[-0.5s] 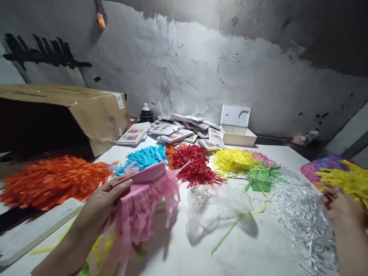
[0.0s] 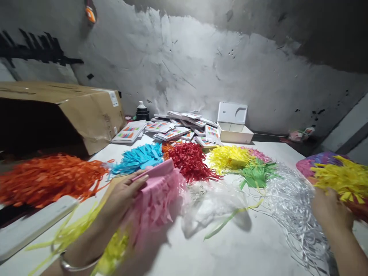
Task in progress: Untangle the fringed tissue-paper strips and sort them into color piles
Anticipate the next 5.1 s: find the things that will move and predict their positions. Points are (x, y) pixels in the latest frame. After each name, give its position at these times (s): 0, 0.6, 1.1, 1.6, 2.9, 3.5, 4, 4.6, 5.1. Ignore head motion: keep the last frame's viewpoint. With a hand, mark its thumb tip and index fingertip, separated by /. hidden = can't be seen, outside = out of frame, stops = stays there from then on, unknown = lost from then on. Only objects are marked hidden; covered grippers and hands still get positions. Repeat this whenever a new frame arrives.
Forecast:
thick folded pink fringed tissue bundle: (155, 192) (178, 213) (179, 216) (178, 218) (181, 213) (197, 162) (205, 139) (210, 156) (210, 156)
thin stack of pink fringed tissue sheets: hidden hidden hidden hidden hidden (247, 190) (237, 197) (231, 198) (222, 229)
left hand: (154, 177)/(151, 172) (178, 220)/(179, 206) (176, 216)/(181, 216) (177, 220)/(179, 218) (180, 219)/(184, 218) unknown
right hand: (297, 184)/(294, 190) (182, 218)/(178, 221) (188, 219)/(181, 215) (185, 222)/(182, 227) (191, 213)/(188, 212) (262, 188)/(262, 187) (260, 196)/(260, 191) (244, 196)/(241, 192) (245, 238)/(233, 223)

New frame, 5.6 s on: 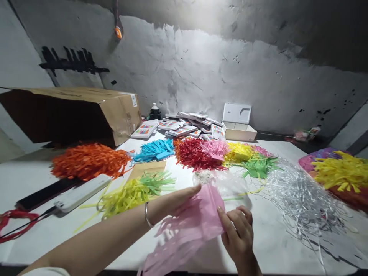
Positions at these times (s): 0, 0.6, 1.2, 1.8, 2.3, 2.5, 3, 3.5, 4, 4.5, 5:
thin stack of pink fringed tissue sheets: (201, 219) (224, 217) (194, 223) (194, 221) (193, 222) (194, 224) (193, 223) (192, 220) (195, 223) (191, 228) (191, 226)
right hand: (227, 220)/(217, 207) (245, 236)/(229, 224) (224, 234)/(229, 216) (207, 237)/(200, 235) (205, 237)/(201, 236) (203, 239)/(201, 235) (206, 243)/(203, 238) (205, 230)/(198, 234) (231, 210)/(232, 205) (202, 223)/(200, 230) (204, 216)/(198, 214)

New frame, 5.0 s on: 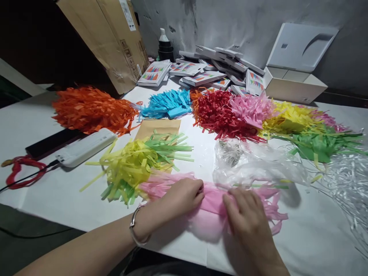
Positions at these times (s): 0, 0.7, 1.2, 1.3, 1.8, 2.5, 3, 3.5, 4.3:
thin stack of pink fringed tissue sheets: (210, 210) (215, 214) (212, 216) (212, 217) (212, 213) (208, 218) (207, 219) (211, 222) (204, 224)
rolled pink tissue tassel: hidden hidden hidden hidden (214, 204) (213, 201) (212, 206) (214, 212) (209, 210)
left hand: (200, 192)/(198, 198) (210, 207)/(212, 205) (208, 208)/(207, 210) (206, 207)/(205, 211) (204, 193)/(199, 197) (207, 200)/(206, 202) (207, 207)/(207, 209) (201, 204)/(198, 208) (206, 206)/(204, 210)
right hand: (231, 206)/(223, 201) (225, 212)/(221, 218) (225, 219)/(216, 213) (227, 220)/(216, 215) (231, 205)/(230, 209) (220, 211)/(215, 217) (221, 214)/(213, 217) (228, 214)/(225, 219) (217, 213)/(212, 220)

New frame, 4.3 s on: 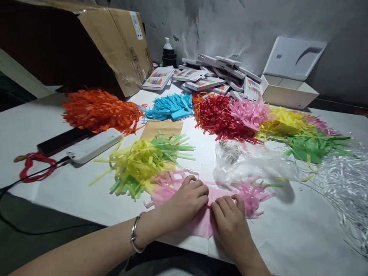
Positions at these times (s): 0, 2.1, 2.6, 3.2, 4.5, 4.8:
thin stack of pink fringed tissue sheets: (205, 216) (245, 200) (292, 183) stops
rolled pink tissue tassel: (209, 205) (334, 223) (291, 187) (291, 187) (273, 200) (271, 202)
left hand: (206, 201)/(205, 205) (227, 205)/(230, 211) (314, 194)/(287, 191) (311, 190)/(290, 191) (284, 181)/(272, 185) (281, 180)/(273, 184)
right hand: (217, 207)/(212, 214) (355, 225)/(349, 216) (303, 196)/(298, 186) (299, 189)/(296, 187) (275, 188)/(262, 191) (278, 191)/(268, 204)

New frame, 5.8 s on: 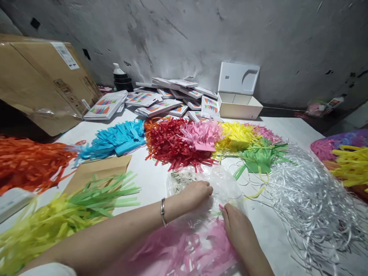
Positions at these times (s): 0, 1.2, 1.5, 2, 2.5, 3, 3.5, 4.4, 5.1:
rolled pink tissue tassel: (220, 242) outside outside outside outside outside outside outside outside
left hand: (205, 197)/(209, 201) (185, 267)/(181, 269) outside outside outside outside outside outside outside
right hand: (223, 207)/(223, 219) outside outside outside outside outside outside outside outside

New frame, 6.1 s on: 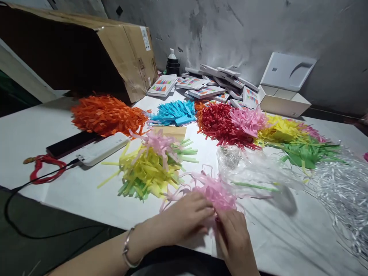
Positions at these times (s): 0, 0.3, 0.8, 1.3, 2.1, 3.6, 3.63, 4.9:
thin stack of pink fringed tissue sheets: (210, 198) (208, 204) (208, 206) (206, 205) (206, 198) (214, 202) (215, 203) (213, 211)
left hand: (211, 225)/(213, 214) (204, 196)/(205, 190) (202, 195)/(210, 189) (202, 205)/(210, 198) (198, 198)/(203, 187) (205, 193)/(202, 199) (205, 192)/(202, 198) (202, 213)/(208, 217)
right hand: (221, 222)/(214, 209) (223, 227)/(215, 223) (219, 228)/(214, 217) (220, 203)/(213, 195) (203, 216)/(200, 201) (229, 203)/(226, 209) (229, 203)/(226, 208) (217, 223)/(212, 219)

